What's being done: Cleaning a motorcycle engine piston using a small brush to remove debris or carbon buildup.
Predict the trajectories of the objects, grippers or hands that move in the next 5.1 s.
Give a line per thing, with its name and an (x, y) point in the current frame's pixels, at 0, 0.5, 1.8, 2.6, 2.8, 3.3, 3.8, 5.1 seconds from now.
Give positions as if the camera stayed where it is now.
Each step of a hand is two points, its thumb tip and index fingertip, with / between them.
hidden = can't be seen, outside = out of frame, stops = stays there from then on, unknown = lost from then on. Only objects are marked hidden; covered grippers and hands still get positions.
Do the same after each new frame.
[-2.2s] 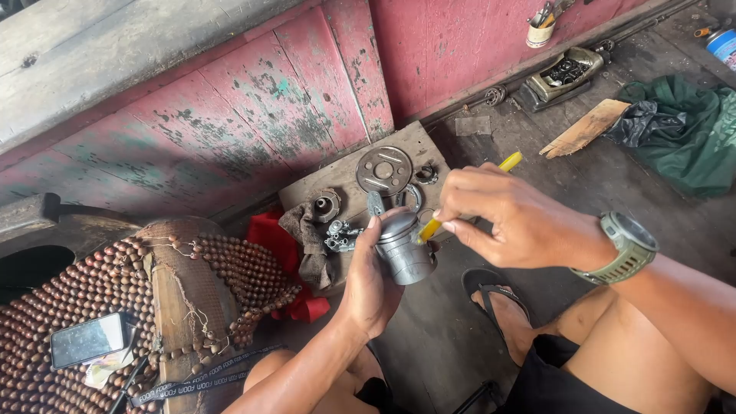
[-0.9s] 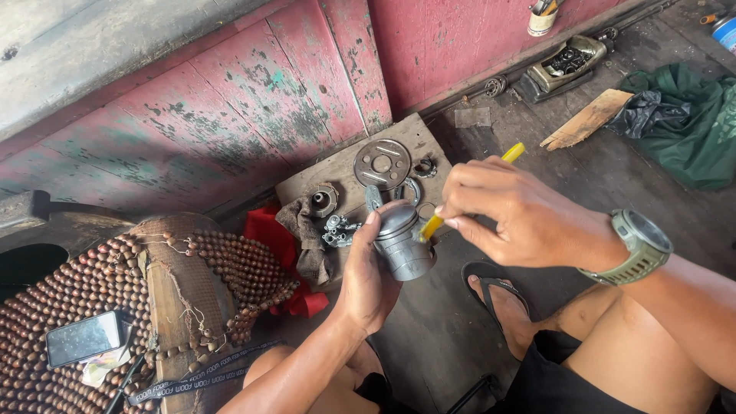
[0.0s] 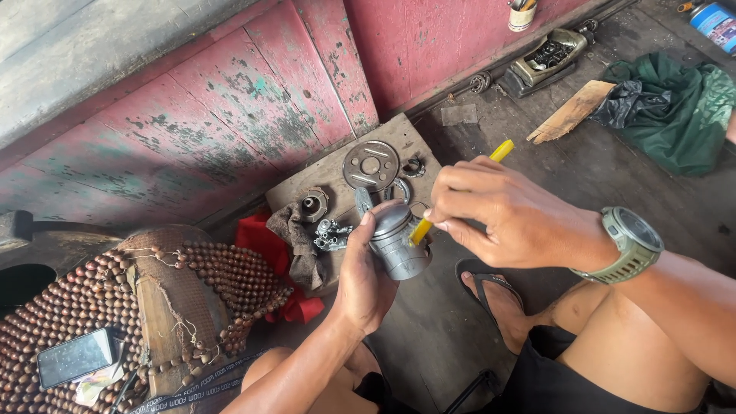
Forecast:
small yellow brush: (422, 229) (422, 234) (429, 219) (428, 234) (438, 214) (426, 234) (435, 210) (432, 211)
left hand: (365, 216)/(400, 199) (368, 215)/(403, 197) (372, 207)/(406, 194) (378, 208)/(409, 197) (376, 206)/(410, 195) (376, 206)/(408, 195) (370, 205)/(404, 193) (353, 205)/(400, 192)
right hand: (441, 217)/(449, 231) (441, 222)/(454, 234) (444, 213)/(451, 216) (441, 229)/(447, 232) (452, 203)/(465, 211) (442, 224)/(446, 229) (448, 202)/(459, 208) (449, 204)/(451, 207)

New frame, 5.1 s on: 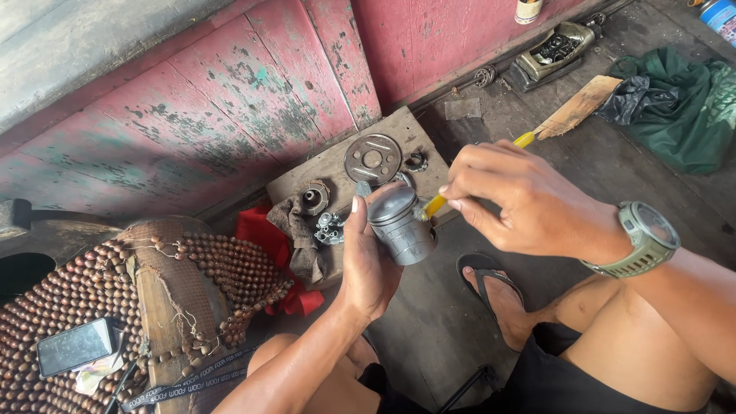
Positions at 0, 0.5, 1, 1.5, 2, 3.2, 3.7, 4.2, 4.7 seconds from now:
small yellow brush: (436, 205) (427, 222) (435, 205) (431, 213) (431, 210) (427, 224) (432, 211) (431, 221) (428, 221)
right hand: (454, 198)/(456, 201) (445, 215)/(448, 221) (450, 199)/(455, 203) (444, 209)/(451, 210) (449, 207)/(446, 205) (442, 216)/(449, 222) (446, 204)/(452, 206) (445, 216)/(448, 217) (440, 215)/(453, 219)

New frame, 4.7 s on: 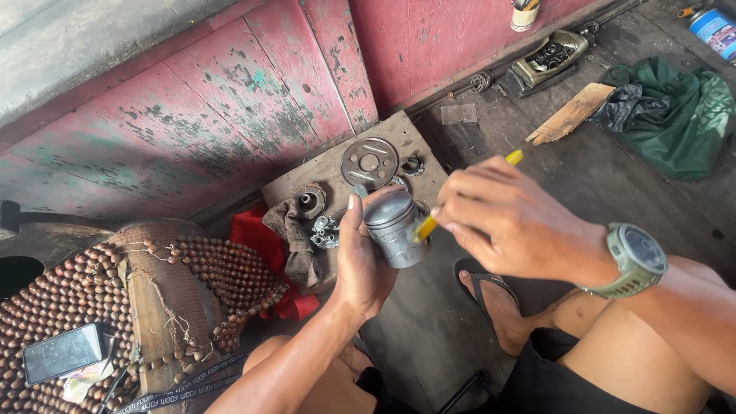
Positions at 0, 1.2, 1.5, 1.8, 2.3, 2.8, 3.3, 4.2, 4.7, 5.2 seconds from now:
small yellow brush: (428, 227) (428, 234) (433, 224) (434, 216) (435, 225) (433, 227) (438, 218) (440, 216) (436, 230) (440, 218)
right hand: (440, 221)/(453, 225) (443, 226)/(454, 232) (446, 217)/(459, 222) (451, 210)/(454, 214) (448, 218)/(458, 222) (447, 216)/(458, 227) (453, 208)/(462, 214) (454, 212)/(458, 210) (448, 221)/(462, 230) (455, 209)/(459, 212)

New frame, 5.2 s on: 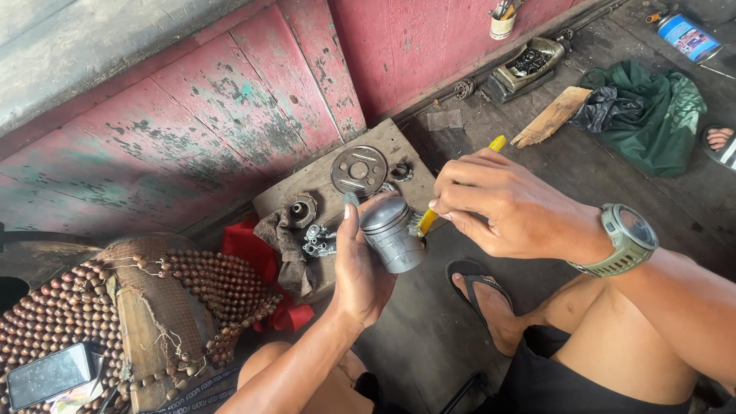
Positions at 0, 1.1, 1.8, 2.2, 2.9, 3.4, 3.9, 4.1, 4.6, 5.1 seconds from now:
silver metal piston: (392, 235) (392, 236) (391, 235) (383, 240) (375, 236) (381, 232) (387, 230) stops
small yellow brush: (428, 220) (425, 231) (424, 236) (420, 233) (412, 225) (418, 224) (423, 229) (426, 217) (424, 225) (422, 229)
left hand: (347, 204)/(396, 194) (347, 207)/(394, 196) (347, 205)/(396, 195) (334, 208)/(388, 198) (328, 205)/(379, 195) (335, 201)/(386, 192) (345, 200)/(392, 191) stops
right hand: (441, 211)/(445, 214) (437, 222)/(439, 222) (436, 223)/(450, 232) (432, 220)/(448, 228) (425, 217)/(431, 221) (429, 215)/(443, 220) (438, 216)/(445, 224) (439, 208)/(439, 206) (436, 217)/(443, 220) (435, 218)/(446, 224)

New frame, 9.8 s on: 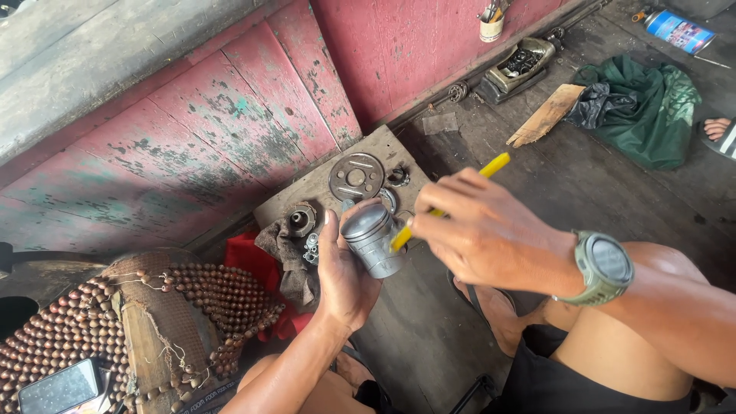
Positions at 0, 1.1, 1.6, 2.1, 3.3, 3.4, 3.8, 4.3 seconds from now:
small yellow brush: (403, 238) (397, 250) (404, 226) (393, 248) (393, 226) (391, 242) (394, 240) (388, 247)
right hand: (425, 224)/(430, 235) (420, 240)/(422, 244) (428, 219)/(433, 223) (414, 240)/(423, 244) (412, 223)/(418, 225) (410, 234)/(420, 240) (415, 231)/(422, 235) (408, 241)/(418, 246)

